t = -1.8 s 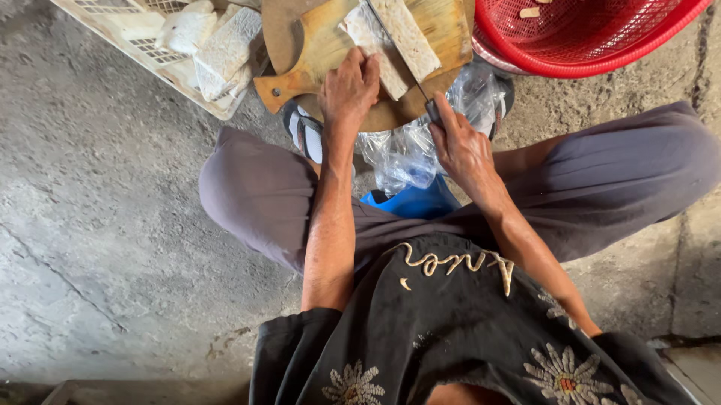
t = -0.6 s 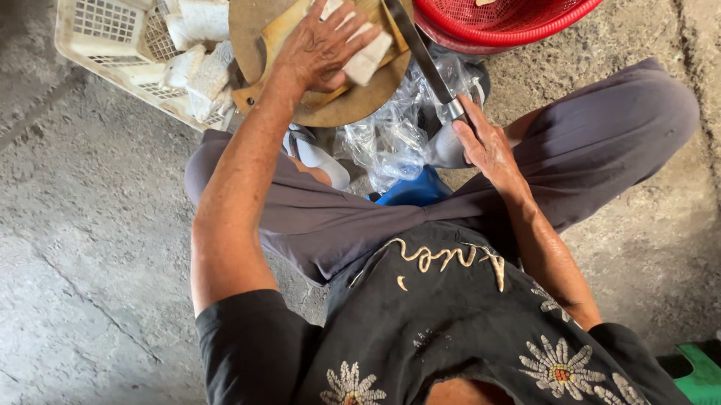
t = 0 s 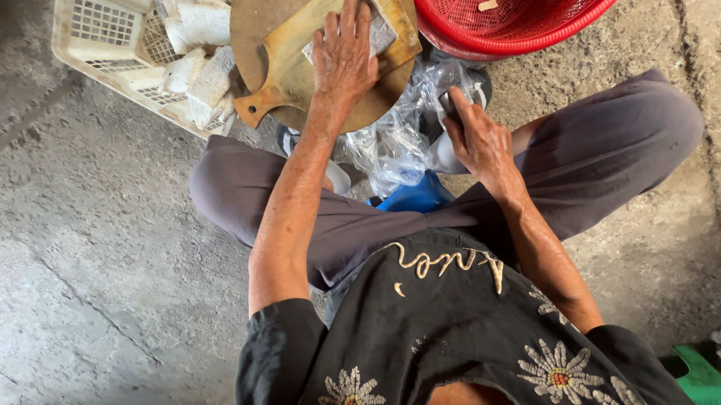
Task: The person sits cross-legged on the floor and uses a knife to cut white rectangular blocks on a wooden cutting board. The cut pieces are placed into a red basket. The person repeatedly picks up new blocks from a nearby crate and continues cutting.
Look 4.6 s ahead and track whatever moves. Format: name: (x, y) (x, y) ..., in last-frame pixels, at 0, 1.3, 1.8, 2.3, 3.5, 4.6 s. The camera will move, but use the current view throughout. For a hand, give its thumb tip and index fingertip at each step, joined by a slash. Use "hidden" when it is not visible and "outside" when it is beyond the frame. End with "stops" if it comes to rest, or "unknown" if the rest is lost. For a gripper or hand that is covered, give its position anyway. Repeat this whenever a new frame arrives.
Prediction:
kitchen knife: (419, 62) (406, 44) (419, 60) (455, 29) (411, 39) (411, 40)
right hand: (446, 122)/(454, 89) (436, 104)/(439, 67) (449, 128)/(454, 91) (467, 78)/(470, 62) (439, 96)/(444, 60) (441, 97)/(444, 58)

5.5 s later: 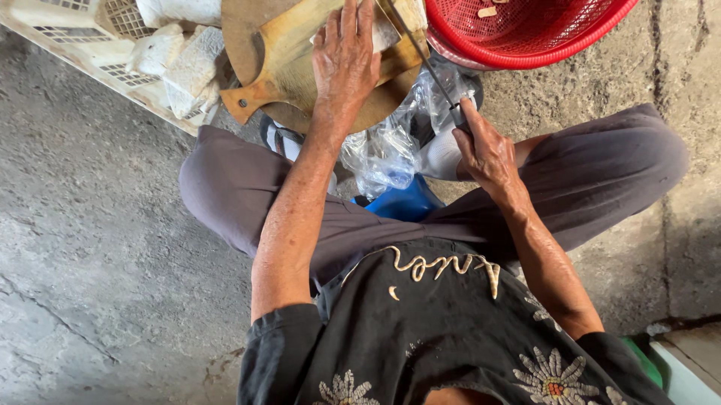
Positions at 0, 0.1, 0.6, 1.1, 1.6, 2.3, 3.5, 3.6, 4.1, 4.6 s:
kitchen knife: (426, 64) (424, 71) (422, 66) (410, 56) (419, 72) (444, 61) (436, 65) (434, 73) (425, 53) (423, 55)
right hand: (457, 135)/(467, 99) (454, 139)/(463, 103) (451, 131)/(460, 94) (436, 115)/(444, 79) (451, 138)/(459, 101) (464, 113)/(470, 84) (463, 134)/(474, 97) (462, 136)/(472, 99) (454, 117)/(463, 81) (450, 119)/(458, 82)

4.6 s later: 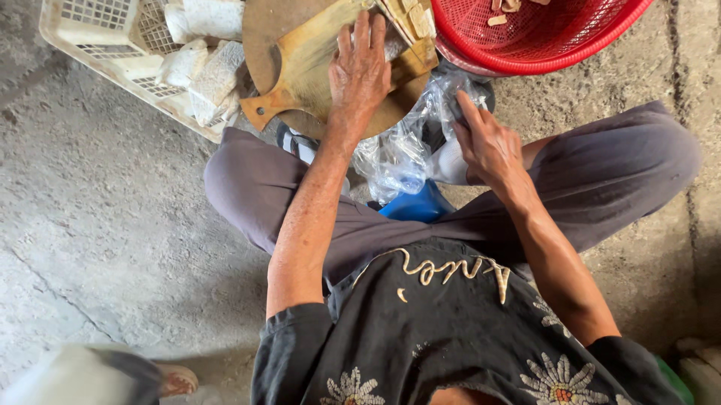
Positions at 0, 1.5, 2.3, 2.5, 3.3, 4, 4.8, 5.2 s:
kitchen knife: (426, 65) (430, 82) (426, 81) (411, 60) (425, 79) (438, 57) (410, 47) (430, 64)
right hand: (454, 126)/(461, 90) (462, 145)/(469, 111) (458, 142)/(465, 107) (439, 115)/(445, 82) (459, 143)/(468, 109) (461, 122)/(472, 87) (438, 108)/(444, 73) (459, 133)/(469, 97)

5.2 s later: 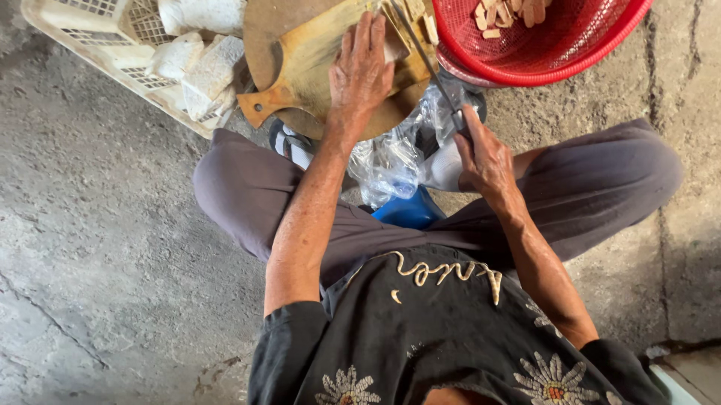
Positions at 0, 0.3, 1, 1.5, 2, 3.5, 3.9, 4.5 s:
kitchen knife: (430, 70) (426, 83) (426, 85) (426, 80) (412, 72) (423, 75) (420, 85) (423, 77)
left hand: (389, 64)/(376, 14) (381, 66)/(374, 20) (385, 66)/(377, 22) (389, 65)/(374, 21) (390, 63)/(374, 23) stops
right hand: (456, 138)/(467, 103) (451, 146)/(460, 112) (455, 150)/(464, 117) (452, 138)/(460, 105) (437, 127)/(445, 95) (451, 131)/(459, 95) (452, 146)/(459, 112) (454, 144)/(461, 109)

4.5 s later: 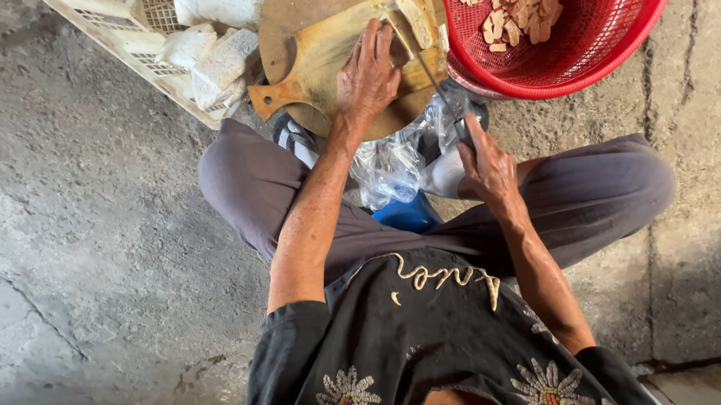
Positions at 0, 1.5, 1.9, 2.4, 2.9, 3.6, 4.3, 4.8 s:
kitchen knife: (434, 81) (413, 68) (434, 92) (419, 82) (425, 95) (441, 76) (423, 90) (425, 95)
white tempeh block: (389, 44) (382, 54) (386, 53) (387, 54) (387, 59) (387, 54) (383, 56) (382, 59)
left hand: (394, 70)/(384, 28) (390, 61)/(377, 33) (386, 66)/(380, 33) (390, 63)/(380, 35) (385, 60)/(377, 35) (392, 66)/(380, 39) stops
right hand: (460, 148)/(470, 114) (447, 127)/(450, 97) (457, 148)/(468, 113) (445, 137)/(451, 106) (458, 160)/(466, 128) (464, 142)/(476, 112) (456, 147)/(459, 119) (457, 154)/(465, 124)

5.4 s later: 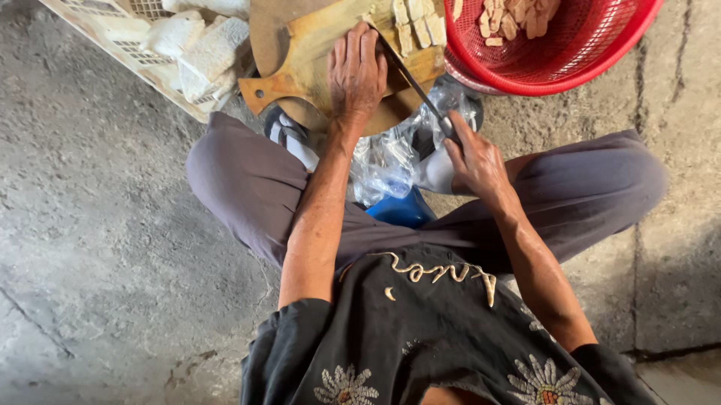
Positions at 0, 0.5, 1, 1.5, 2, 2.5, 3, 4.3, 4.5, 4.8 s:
kitchen knife: (413, 83) (425, 70) (409, 65) (413, 46) (411, 51) (434, 49) (399, 97) (453, 90) (452, 90) (463, 78)
white tempeh block: (376, 45) (395, 24) hidden hidden hidden hidden hidden hidden hidden hidden
white tempeh block: (215, 51) (215, 51) (215, 51) (222, 39) (189, 37) (378, 44) (377, 62) (364, 56) (366, 56) (369, 41)
left hand: (380, 53)/(372, 30) (285, 11)/(283, 7) (175, 53)/(153, 45) (204, 49)/(192, 60) (194, 43)/(172, 33) (400, 81)/(397, 59) (360, 83)/(355, 58) (344, 82)/(394, 50) (345, 82)/(389, 42) (367, 68)/(374, 0)
right hand: (445, 140)/(451, 108) (451, 136)/(451, 116) (435, 125)/(443, 97) (437, 108)/(447, 75) (436, 115)/(450, 85) (451, 119)/(464, 87) (431, 155)/(437, 123) (471, 164)/(486, 134) (476, 154)/(487, 129) (478, 140)/(496, 111)

